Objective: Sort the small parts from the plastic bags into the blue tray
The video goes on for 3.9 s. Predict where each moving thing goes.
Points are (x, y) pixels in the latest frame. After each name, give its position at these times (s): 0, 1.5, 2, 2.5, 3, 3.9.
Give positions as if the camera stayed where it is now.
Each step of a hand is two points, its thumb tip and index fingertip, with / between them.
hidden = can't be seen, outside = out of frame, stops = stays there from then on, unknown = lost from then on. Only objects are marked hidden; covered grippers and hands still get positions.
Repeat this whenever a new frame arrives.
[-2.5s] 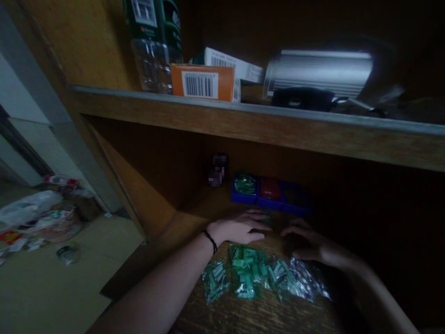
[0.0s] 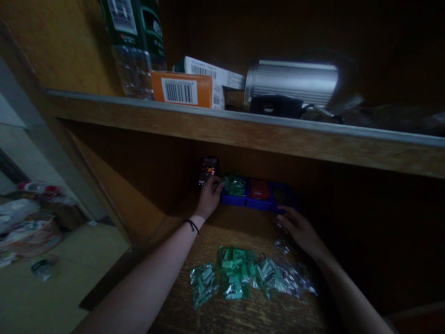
bag of green parts: (243, 259) (243, 259) (243, 259) (243, 259) (243, 259) (240, 245)
clear bag of dark parts: (282, 247) (282, 247) (282, 247) (281, 242) (279, 235) (276, 223)
left hand: (224, 183)/(222, 182) (238, 203)/(235, 199) (234, 202)/(236, 185) (237, 203)/(240, 192) (250, 254)/(255, 236) (239, 248)/(249, 237)
right hand: (279, 216)/(276, 209) (283, 217)/(282, 215) (294, 214)/(288, 214) (277, 234)/(272, 228) (273, 228)/(271, 228) (280, 218)/(276, 220)

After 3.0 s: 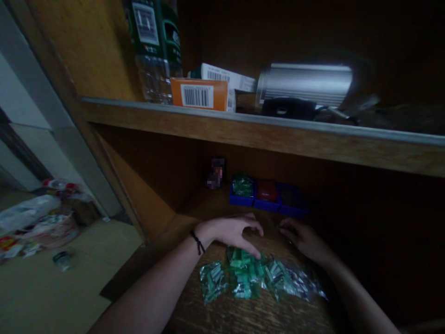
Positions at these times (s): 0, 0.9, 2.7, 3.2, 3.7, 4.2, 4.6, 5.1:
bag of green parts: (250, 260) (248, 245) (242, 186) hidden hidden hidden hidden hidden
bag of green parts: (236, 258) (236, 258) (236, 258) (236, 258) (234, 253) (226, 199) hidden hidden
clear bag of dark parts: (288, 236) (285, 225) (286, 222) (290, 223) hidden hidden hidden hidden
left hand: (259, 254)/(264, 237) (247, 248)/(257, 237) (243, 179)/(243, 176) (239, 196)/(243, 198) (235, 257)/(240, 244) (222, 198)/(224, 193) (234, 180)/(234, 182) (238, 183)/(242, 178)
right hand: (281, 229)/(279, 229) (289, 219)/(285, 221) (292, 218)/(287, 220) (301, 219)/(295, 223) (294, 226)/(287, 225) (294, 236)/(292, 240) stops

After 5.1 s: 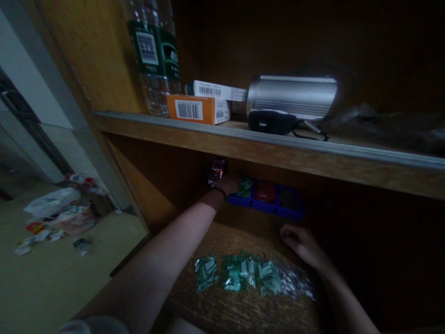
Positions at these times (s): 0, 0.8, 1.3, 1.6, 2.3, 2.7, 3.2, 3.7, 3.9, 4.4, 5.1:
bag of green parts: (207, 273) (208, 267) (212, 245) (221, 199) (242, 186) hidden hidden hidden hidden hidden hidden
bag of green parts: (268, 276) (267, 270) (276, 254) (264, 242) (264, 242) (264, 242) (268, 247) (267, 245) (265, 241) (261, 231) (234, 183)
clear bag of dark parts: hidden hidden hidden hidden hidden hidden (315, 268) (304, 208) hidden hidden hidden
left hand: (238, 184)/(242, 178) (206, 275)/(209, 254) (212, 248)/(214, 235) (223, 199)/(225, 198) (234, 189)/(237, 190) (229, 194)/(238, 184) (274, 262)/(282, 242) (273, 258)/(276, 241) (270, 246)/(269, 242) (257, 233)/(260, 229) (231, 187)/(233, 183)
right hand: (285, 238)/(283, 241) (265, 279)/(259, 262) (277, 247)/(275, 250) (287, 250)/(282, 236) (299, 288)/(292, 267) (303, 274)/(294, 262) (315, 257)/(309, 251) (311, 200)/(311, 199) (300, 198)/(299, 196) (298, 266)/(295, 253) (315, 273)/(304, 257)

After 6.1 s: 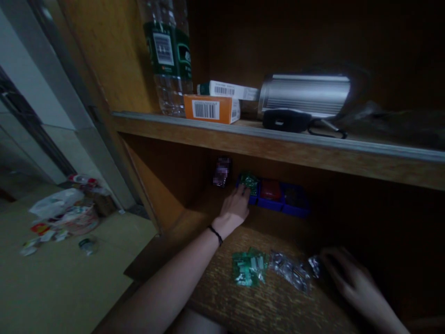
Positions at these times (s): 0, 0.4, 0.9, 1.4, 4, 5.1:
clear bag of dark parts: (314, 266) (311, 237) hidden hidden hidden hidden
left hand: (242, 204)/(250, 193) (264, 229)/(273, 230) (260, 230)/(269, 230) (260, 259)/(260, 251) unknown
right hand: (324, 261)/(318, 258) (327, 242)/(320, 244) (315, 229)/(308, 219) (321, 273)/(312, 256) (321, 279)/(311, 262) (322, 265)/(316, 262)

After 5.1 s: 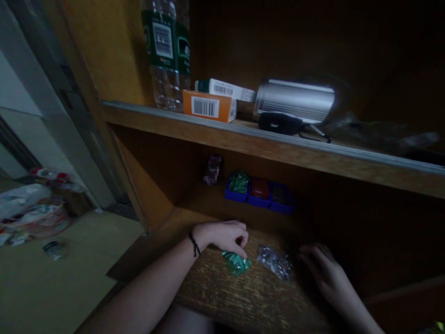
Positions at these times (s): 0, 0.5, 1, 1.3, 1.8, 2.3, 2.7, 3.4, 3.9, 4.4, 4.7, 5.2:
bag of green parts: (237, 262) (239, 252) (225, 182) (235, 181) (238, 181) (239, 182) hidden hidden hidden hidden hidden hidden
clear bag of dark parts: hidden hidden hidden hidden hidden hidden (306, 255) (294, 208) hidden hidden hidden hidden
clear bag of metal parts: (266, 256) (266, 256) (266, 256) (266, 256) (266, 256) (266, 256) (266, 256) (267, 252) (263, 242) (252, 236) stops
left hand: (244, 261)/(241, 249) (240, 264)/(244, 247) (221, 180)/(223, 179) (231, 177)/(230, 177) (235, 180)/(232, 181) (235, 184)/(233, 185) (238, 188)/(236, 180) (273, 266)/(276, 250) (266, 250)/(272, 237) (255, 239)/(260, 234) (253, 233)/(261, 230) (250, 226)/(259, 222)
right hand: (304, 256)/(299, 255) (294, 200)/(294, 198) (299, 255)/(292, 244) (305, 275)/(296, 257) (308, 273)/(299, 256) (312, 271)/(304, 256) (315, 253)/(311, 245) (296, 211)/(290, 203) (283, 253)/(277, 244) (263, 236)/(262, 240) (267, 234)/(264, 235) (269, 238)/(268, 243)

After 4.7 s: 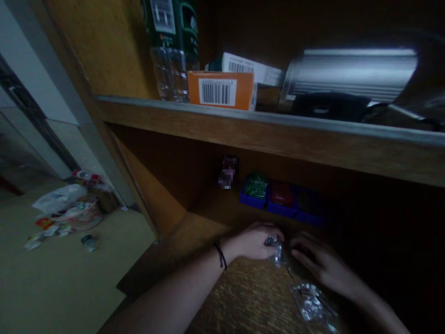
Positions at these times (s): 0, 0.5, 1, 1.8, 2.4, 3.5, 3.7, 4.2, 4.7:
clear bag of metal parts: (275, 249) (276, 252) (275, 252) (275, 251) (276, 257) (276, 257) (276, 257) (281, 259) (278, 252)
small clear bag of metal parts: hidden hidden hidden hidden (302, 252) (293, 244) (314, 213) hidden hidden
left hand: (276, 249)/(286, 245) (272, 239)/(282, 235) (273, 238)/(282, 233) (272, 237)/(282, 232) (273, 236)/(281, 226) (283, 249)/(291, 244) (280, 243)/(286, 235) (281, 255)/(288, 241) (281, 258)/(279, 249)
right hand: (293, 252)/(289, 252) (297, 257)/(295, 262) (294, 261)/(293, 264) (294, 264)/(294, 269) (302, 244)/(300, 244) (301, 244)/(293, 247) (318, 228)/(314, 218) (311, 233)/(310, 238) (295, 244)/(291, 234)

